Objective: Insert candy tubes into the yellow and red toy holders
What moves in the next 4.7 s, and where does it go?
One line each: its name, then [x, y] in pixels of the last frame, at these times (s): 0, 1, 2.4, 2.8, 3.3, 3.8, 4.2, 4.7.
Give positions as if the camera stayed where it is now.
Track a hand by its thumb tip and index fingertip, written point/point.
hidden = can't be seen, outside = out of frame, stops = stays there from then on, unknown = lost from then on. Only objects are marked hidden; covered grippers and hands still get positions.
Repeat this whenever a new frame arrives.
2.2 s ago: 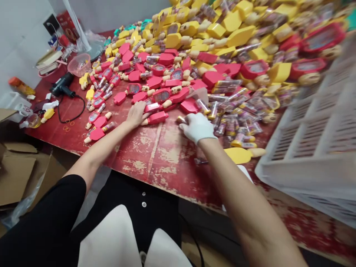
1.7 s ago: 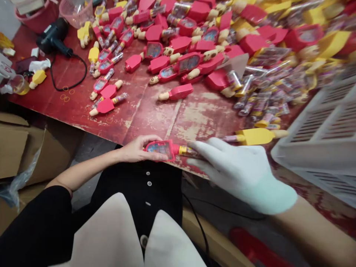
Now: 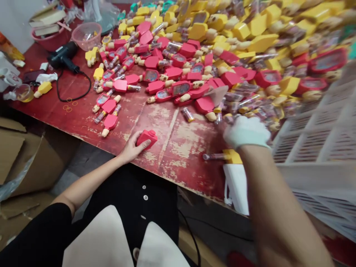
red toy holder: [147, 139] [149, 189] [116, 87] stops
clear candy tube with yellow cap: [229, 120] [175, 195] [128, 92] stops
red toy holder: [163, 96] [163, 96] [156, 146] [153, 187] [154, 190] [156, 191] [166, 220] [145, 215]
clear candy tube with yellow cap: [187, 114] [187, 114] [181, 140] [178, 196] [180, 200] [175, 201] [180, 223] [165, 220]
left hand: [154, 140]/[151, 135] [157, 202]/[150, 185] [167, 145]/[162, 143] [163, 204]/[149, 188] [165, 209]/[149, 190] [156, 195]/[151, 184] [159, 207]/[153, 202] [155, 235]/[139, 214]
right hand: [221, 121]/[226, 124] [163, 193]/[169, 201] [181, 144]/[186, 136] [177, 201]/[186, 201] [172, 202]/[181, 207] [168, 203]/[173, 201] [180, 226]/[184, 230] [160, 231]/[172, 244]

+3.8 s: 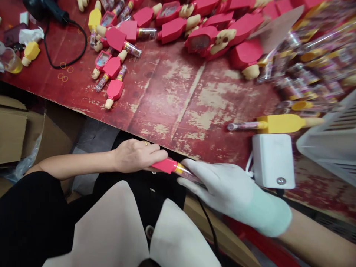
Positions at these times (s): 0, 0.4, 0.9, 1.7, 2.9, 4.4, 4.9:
red toy holder: [164, 165] [174, 189] [153, 186] [150, 190] [149, 174] hidden [141, 61]
clear candy tube with yellow cap: [189, 174] [201, 201] [178, 195] [173, 199] [171, 182] hidden [153, 46]
red toy holder: [201, 39] [201, 39] hidden hidden hidden [214, 8] [186, 55]
left hand: [167, 169]/[160, 158] [170, 181]/[163, 176] [165, 205]/[147, 187] [158, 200]/[143, 191] [158, 186]/[145, 176] [206, 23]/[190, 19] [181, 63]/[180, 63]
right hand: [180, 176]/[185, 174] [196, 200]/[199, 203] [170, 202]/[181, 212] [165, 200]/[169, 206] [165, 182]/[166, 180] unknown

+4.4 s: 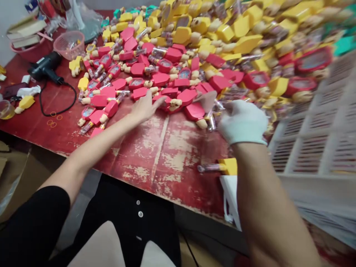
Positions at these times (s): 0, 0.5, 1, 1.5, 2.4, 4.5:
red toy holder: [161, 102] [148, 127] [139, 212] [139, 240] [140, 254] [154, 137]
clear candy tube with yellow cap: hidden [211, 124] [172, 207] [174, 239] outside [176, 152]
left hand: [163, 99]/[154, 93] [151, 123]/[151, 120] [148, 231]/[142, 213] outside/[137, 242] outside/[136, 252] [146, 127]/[154, 128]

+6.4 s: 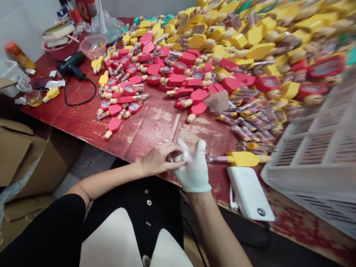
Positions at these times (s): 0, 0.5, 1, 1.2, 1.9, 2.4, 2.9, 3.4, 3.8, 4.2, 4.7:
red toy holder: hidden hidden hidden hidden hidden hidden hidden [142, 136] [147, 141] [153, 165] [148, 206]
clear candy tube with yellow cap: hidden hidden hidden hidden hidden hidden hidden hidden [205, 125] [176, 163] [172, 215]
red toy holder: hidden hidden hidden hidden hidden hidden hidden [196, 107] [160, 126] stops
left hand: [188, 167]/[184, 159] [168, 161]/[172, 156] [125, 92]/[126, 94] [136, 82]/[127, 78] [131, 121]/[134, 109] [121, 110]/[121, 98] [125, 101]/[126, 97] [134, 124]/[145, 134] [149, 135]/[151, 138] [163, 167]/[158, 164] [160, 224]/[147, 210]

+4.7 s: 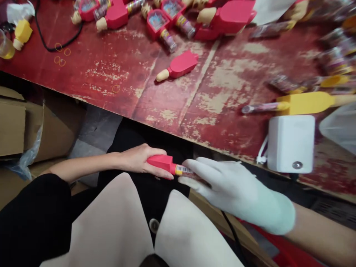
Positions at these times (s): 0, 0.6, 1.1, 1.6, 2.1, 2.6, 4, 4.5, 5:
red toy holder: [161, 165] [117, 49] [104, 34] stops
clear candy tube with yellow cap: [187, 171] [151, 94] [123, 34] stops
red toy holder: [183, 64] [183, 64] [187, 89] [173, 132] [168, 175] [161, 173] [152, 116] [171, 109] [172, 146]
clear candy tube with yellow cap: [285, 85] [285, 81] [272, 76] [213, 128] [202, 174] hidden [182, 109] [209, 83] [196, 136]
left hand: [176, 181]/[159, 168] [165, 56]/[155, 34] [199, 78]/[196, 80] [190, 138]/[181, 137] [180, 197]/[168, 186] [174, 184]/[161, 177] [165, 124]/[150, 120] [187, 96]/[179, 122] [191, 153]/[177, 152]
right hand: [183, 176]/[189, 176] [275, 88]/[269, 83] [292, 62]/[291, 55] [213, 139]/[213, 134] [202, 174]/[207, 179] unknown

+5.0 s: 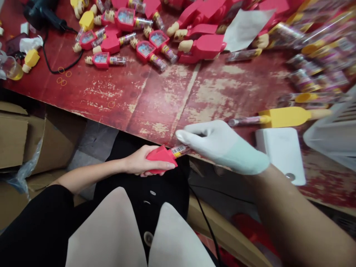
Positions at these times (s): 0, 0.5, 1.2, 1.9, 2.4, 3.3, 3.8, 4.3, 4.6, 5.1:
red toy holder: [161, 159] [147, 183] [135, 174] [149, 188] [150, 180] [126, 87] [118, 66] [118, 66] [118, 66] hidden
clear candy tube with yellow cap: [181, 151] [171, 187] [169, 192] [166, 197] [167, 184] [145, 80] [136, 64] [136, 64] [136, 64] hidden
red toy holder: [209, 46] [209, 46] [209, 46] [209, 46] [209, 46] [209, 46] [219, 30] [178, 141] [163, 178] [158, 197]
clear candy tube with yellow cap: hidden hidden hidden hidden hidden hidden [294, 61] [231, 137] [192, 185] [190, 210]
left hand: [178, 167]/[167, 165] [157, 199]/[149, 190] [145, 186]/[142, 183] [159, 206]/[146, 192] [155, 189]/[148, 174] [140, 98]/[132, 78] [217, 40]/[223, 24] [193, 150]/[182, 144] [172, 194]/[162, 181] [161, 216]/[151, 199]
right hand: [172, 133]/[193, 147] [160, 191]/[172, 196] unknown

